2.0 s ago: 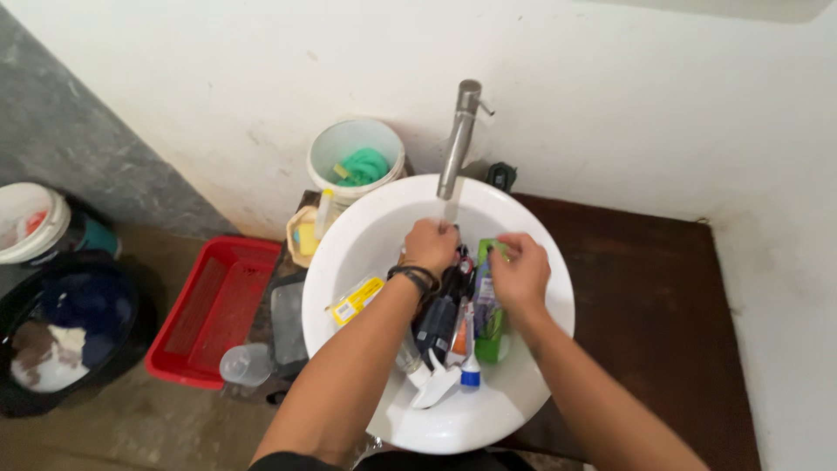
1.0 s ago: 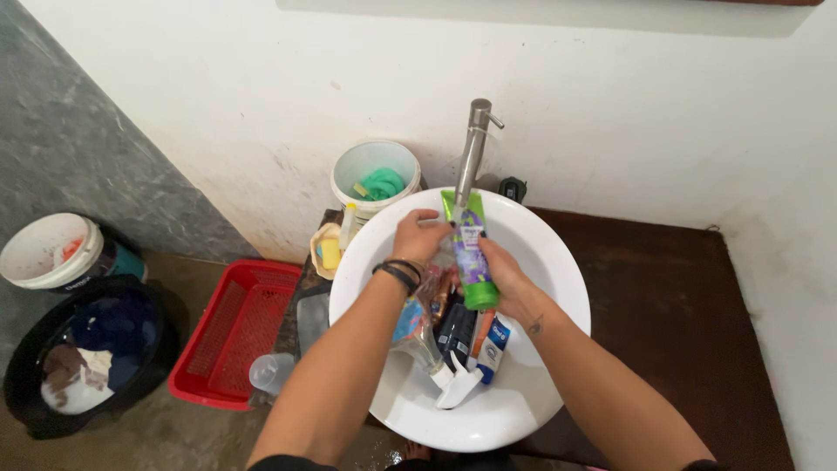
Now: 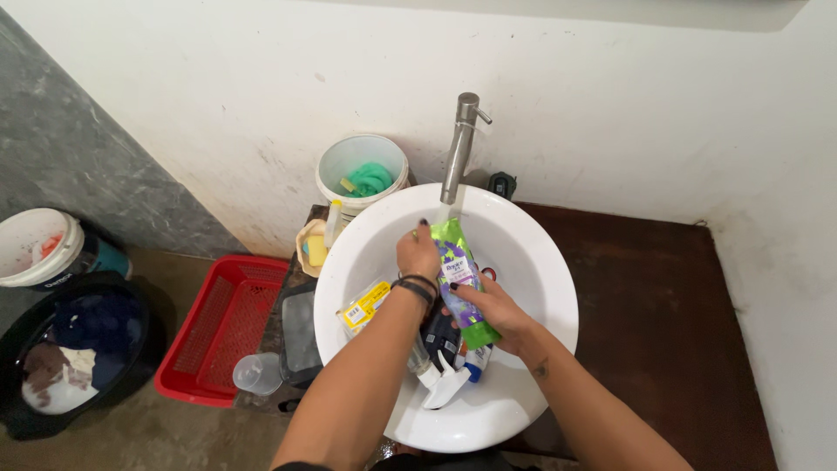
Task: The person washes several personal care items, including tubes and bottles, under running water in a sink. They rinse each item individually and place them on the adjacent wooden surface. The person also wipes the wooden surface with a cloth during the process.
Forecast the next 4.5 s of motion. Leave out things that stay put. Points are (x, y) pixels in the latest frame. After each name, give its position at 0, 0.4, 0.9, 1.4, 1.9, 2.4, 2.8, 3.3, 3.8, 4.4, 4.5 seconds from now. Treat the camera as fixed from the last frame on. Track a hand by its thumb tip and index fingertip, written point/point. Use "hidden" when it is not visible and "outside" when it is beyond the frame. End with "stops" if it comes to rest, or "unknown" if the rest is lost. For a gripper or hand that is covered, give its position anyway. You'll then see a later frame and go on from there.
green and purple tube: (460, 279) (441, 259) (468, 267) (469, 267) (485, 269) (482, 267) (478, 267) (465, 258) (428, 241) (411, 235) (413, 246)
left hand: (435, 222)/(433, 236) (407, 207)/(405, 217) (421, 230)/(421, 226) (436, 239)/(430, 227) (446, 225)/(446, 233) (444, 230)/(444, 224) (447, 239)/(441, 228) (425, 214)/(424, 211) (383, 207)/(380, 201) (374, 218)/(379, 197) (368, 241)/(382, 224)
right hand: (457, 287)/(448, 285) (468, 286)/(458, 287) (514, 273)/(501, 287) (521, 273)/(505, 282) (535, 278)/(522, 285) (526, 279)/(507, 286) (524, 277)/(507, 285) (513, 268)/(498, 276) (475, 252)/(462, 260) (448, 226)/(428, 230) (443, 229)/(426, 230)

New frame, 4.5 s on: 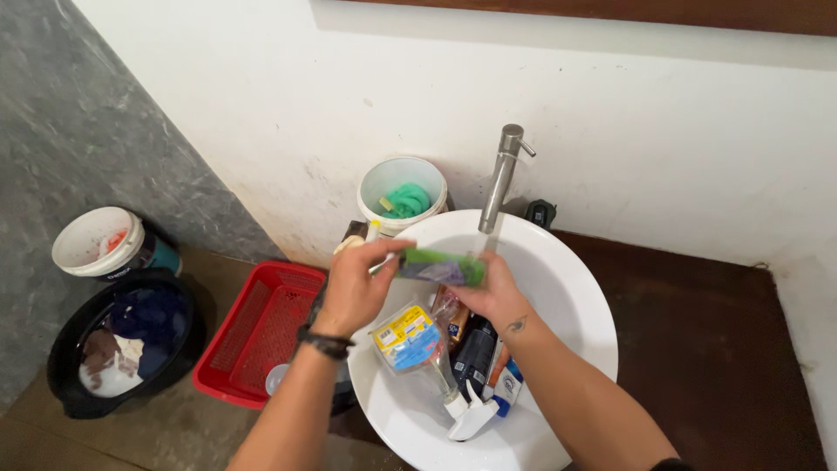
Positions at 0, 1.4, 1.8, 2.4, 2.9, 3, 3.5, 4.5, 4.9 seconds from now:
green and purple tube: (439, 267) (463, 268) (492, 292) (483, 299) (485, 302) (485, 302) (485, 305) (456, 254) (420, 244)
left hand: (394, 262)/(409, 246) (424, 222)/(423, 219) (473, 228)/(474, 230) (470, 251)/(471, 240) (469, 250)/(472, 237) (464, 241)/(470, 238) (458, 238)/(465, 246) (440, 223)/(444, 219) (403, 226)/(401, 218)
right hand: (471, 250)/(454, 250) (499, 274)/(487, 280) (499, 314)/(493, 306) (502, 301)/(482, 309) (510, 305)/(484, 319) (507, 304)/(480, 319) (497, 315)/(483, 314) (495, 276)/(475, 278) (466, 253)/(451, 254)

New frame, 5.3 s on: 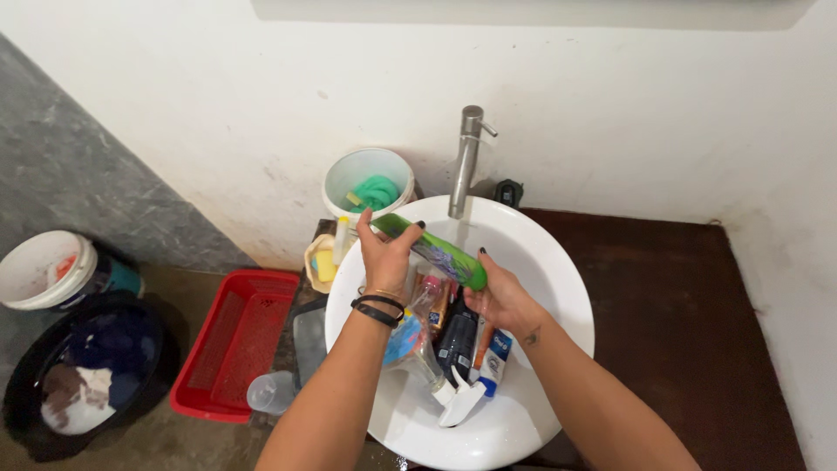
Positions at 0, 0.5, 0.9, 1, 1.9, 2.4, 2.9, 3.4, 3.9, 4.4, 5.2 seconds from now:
green and purple tube: (432, 250) (414, 247) (456, 278) (460, 283) (547, 275) (493, 305) (506, 316) (754, 183) (762, 209) (757, 206) (744, 214)
left hand: (414, 224)/(370, 206) (376, 234)/(366, 221) (427, 244)/(423, 228) (433, 245)/(430, 231) (450, 258)/(454, 258) (453, 293)/(454, 279) (448, 277)/(443, 274) (480, 306)/(463, 277) (441, 339)/(424, 315) (425, 334)/(407, 309) (463, 324)/(439, 283)
right hand: (479, 251)/(461, 266) (468, 248)/(450, 258) (493, 302)/(484, 313) (491, 312)/(486, 317) (511, 309)/(523, 288) (491, 336)/(500, 312) (505, 338)/(503, 308) (713, 214)/(733, 187) (739, 234)/(761, 227) (736, 229)/(756, 221) (707, 240)/(737, 244)

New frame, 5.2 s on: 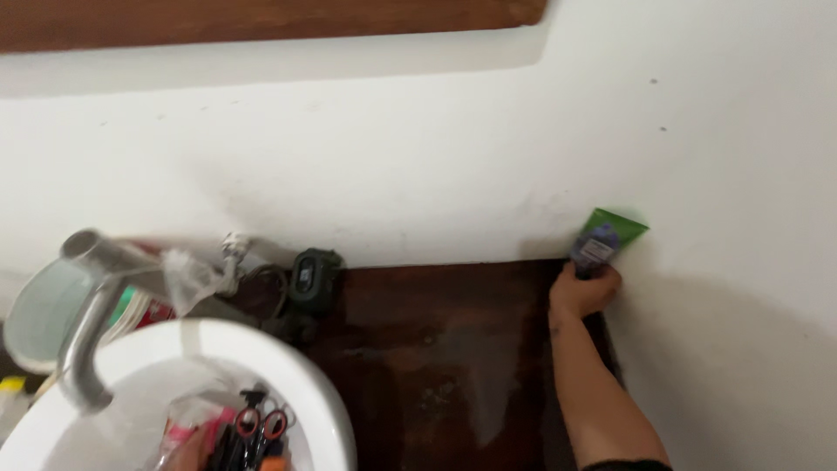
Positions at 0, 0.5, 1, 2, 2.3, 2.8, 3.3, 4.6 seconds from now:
green and purple tube: (600, 243) (584, 247) stops
black pump bottle: (230, 445) (234, 455) outside (139, 408) (68, 433) (154, 423) outside (48, 425)
left hand: (250, 458)/(218, 402) (257, 467)/(208, 417) (211, 456)/(200, 416) (58, 420)/(35, 402) outside (65, 392)/(69, 381) (160, 379)/(175, 370) outside
right hand: (574, 265)/(605, 267) (561, 293)/(591, 292) (496, 341)/(510, 331) (231, 382)/(216, 384) (172, 359)/(176, 362) (210, 406)/(203, 406) outside (182, 356)/(171, 364)

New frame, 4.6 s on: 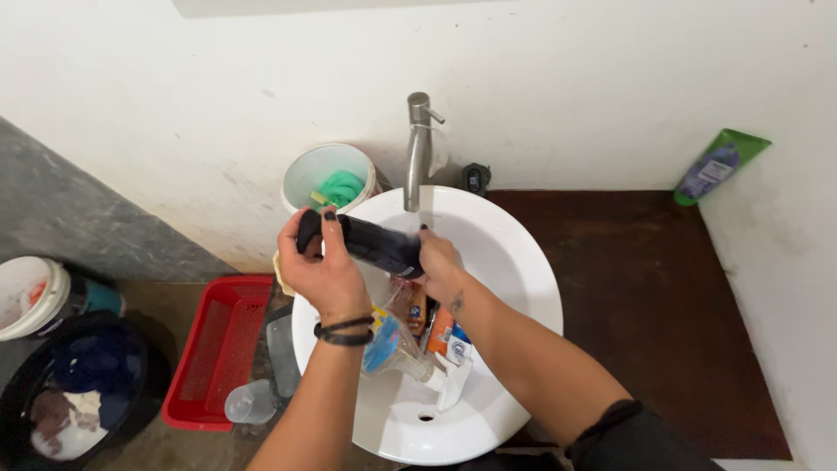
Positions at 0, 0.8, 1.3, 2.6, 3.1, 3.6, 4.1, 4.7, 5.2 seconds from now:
black pump bottle: (370, 243) (431, 276) (450, 304) (382, 256) (381, 263) (406, 279) (426, 275) (523, 202) (730, 177)
left hand: (328, 216)/(310, 210) (397, 221)/(386, 214) (419, 241)/(423, 243) (357, 233)/(330, 228) (351, 226)/(330, 228) (401, 253)/(382, 233) (440, 265)/(420, 228) (538, 200)/(512, 156) (753, 160)/(740, 139)
right hand: (422, 227)/(406, 237) (429, 309)/(447, 271) (437, 303)/(445, 281) (427, 242)/(416, 250) (430, 261)/(421, 260) (462, 288)/(462, 277) (497, 300)/(493, 290) (592, 269)/(587, 265) (707, 318)/(697, 318)

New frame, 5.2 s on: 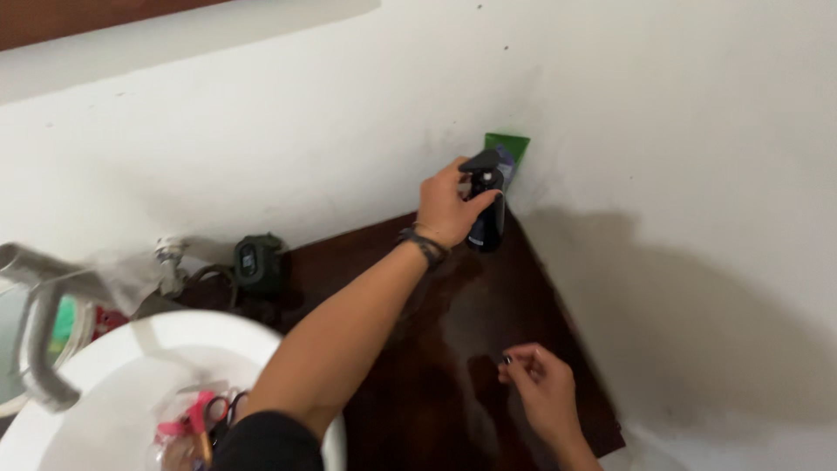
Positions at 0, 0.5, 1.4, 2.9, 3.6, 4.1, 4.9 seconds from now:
black pump bottle: (485, 209) (520, 188) (523, 197) stops
small orange bottle with black nozzle: (243, 446) (243, 446) (243, 446) (227, 410) (191, 401) (201, 394) (208, 398)
left hand: (498, 189)/(483, 165) (533, 182)/(528, 160) (455, 238)/(460, 266) (179, 380)/(179, 374) (124, 374)/(145, 373) (129, 379)/(150, 373) (138, 370)/(144, 367)
right hand: (510, 358)/(503, 358) (533, 378)/(526, 378) (501, 330)/(507, 357) (220, 451)/(232, 440) (117, 470)/(127, 424) (142, 452)/(151, 415) (143, 433)/(155, 411)

